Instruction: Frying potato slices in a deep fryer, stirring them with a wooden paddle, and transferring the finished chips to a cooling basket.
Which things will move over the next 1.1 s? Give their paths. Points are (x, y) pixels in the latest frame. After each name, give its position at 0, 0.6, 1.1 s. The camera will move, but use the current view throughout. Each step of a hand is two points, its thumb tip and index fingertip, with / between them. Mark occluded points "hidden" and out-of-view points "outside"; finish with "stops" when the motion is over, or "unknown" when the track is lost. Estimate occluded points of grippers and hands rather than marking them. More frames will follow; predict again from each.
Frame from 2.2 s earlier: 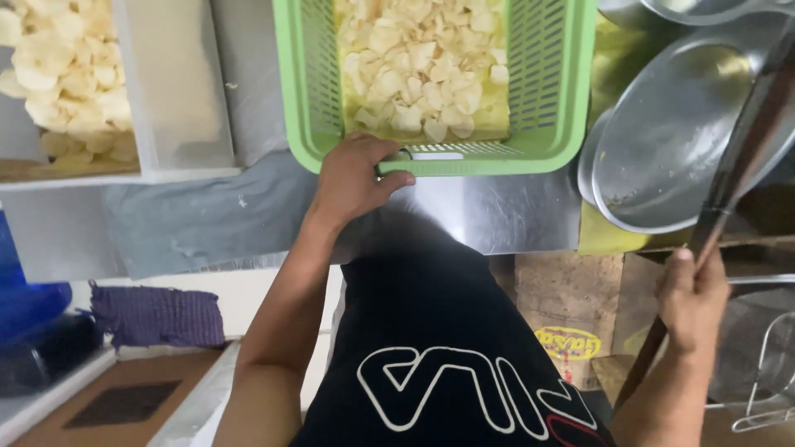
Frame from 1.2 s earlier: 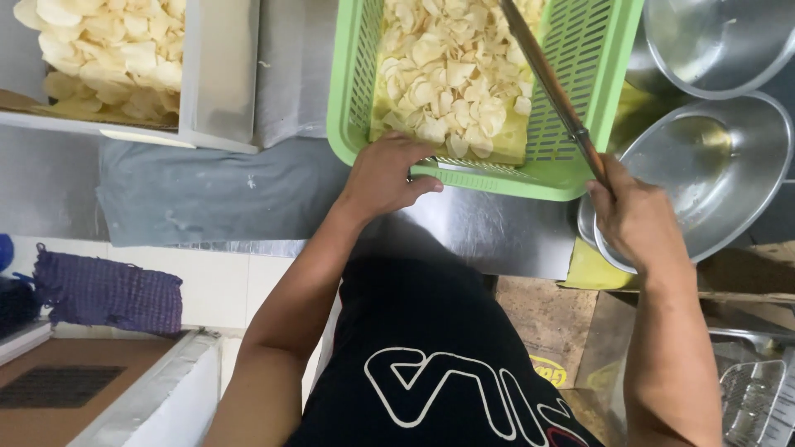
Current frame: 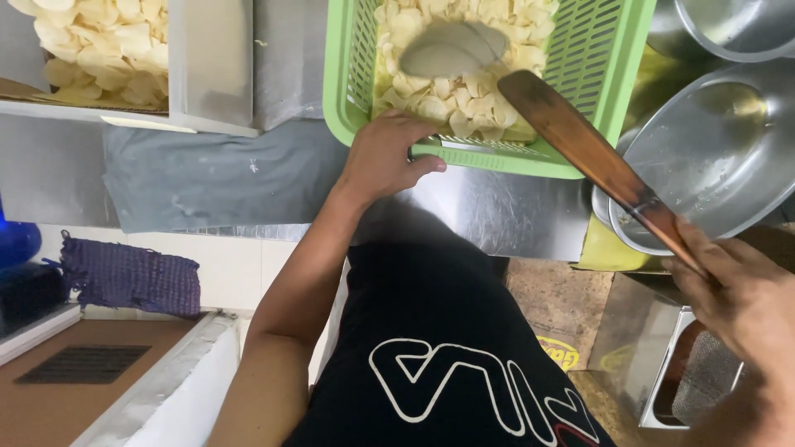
wooden-handled frying skimmer: (599, 161) (633, 165) (611, 100)
right hand: (672, 273)/(686, 218) (685, 271)/(704, 234) (634, 194)/(639, 157)

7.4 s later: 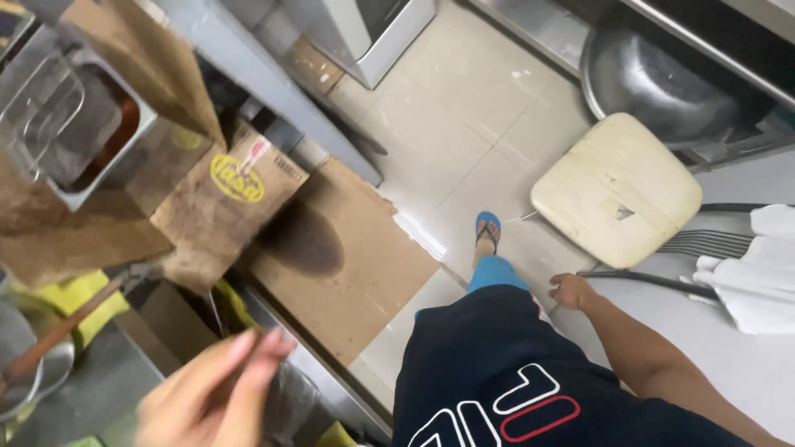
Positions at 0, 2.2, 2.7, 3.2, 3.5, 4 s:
round metal bowl of raw potato slices: hidden outside outside (415, 104) (312, 163) (40, 184)
left hand: (292, 321)/(279, 294) outside outside (406, 159)/(389, 151) (330, 223)/(309, 217) (49, 223)/(34, 216)

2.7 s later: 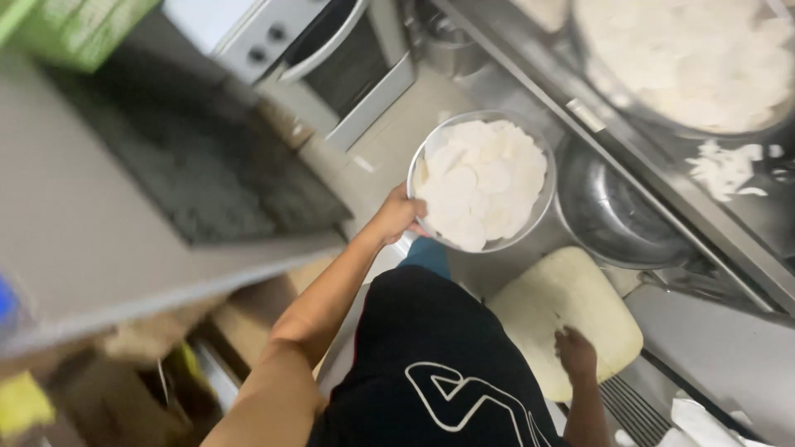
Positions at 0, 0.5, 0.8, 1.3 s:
round metal bowl of raw potato slices: (482, 181) (334, 318) (216, 392) outside
left hand: (425, 212)/(433, 183) (316, 382)/(308, 352) outside/(215, 432) outside
right hand: (556, 332)/(561, 328) (467, 315)/(470, 300) (434, 319)/(438, 307) (429, 331)/(420, 341)

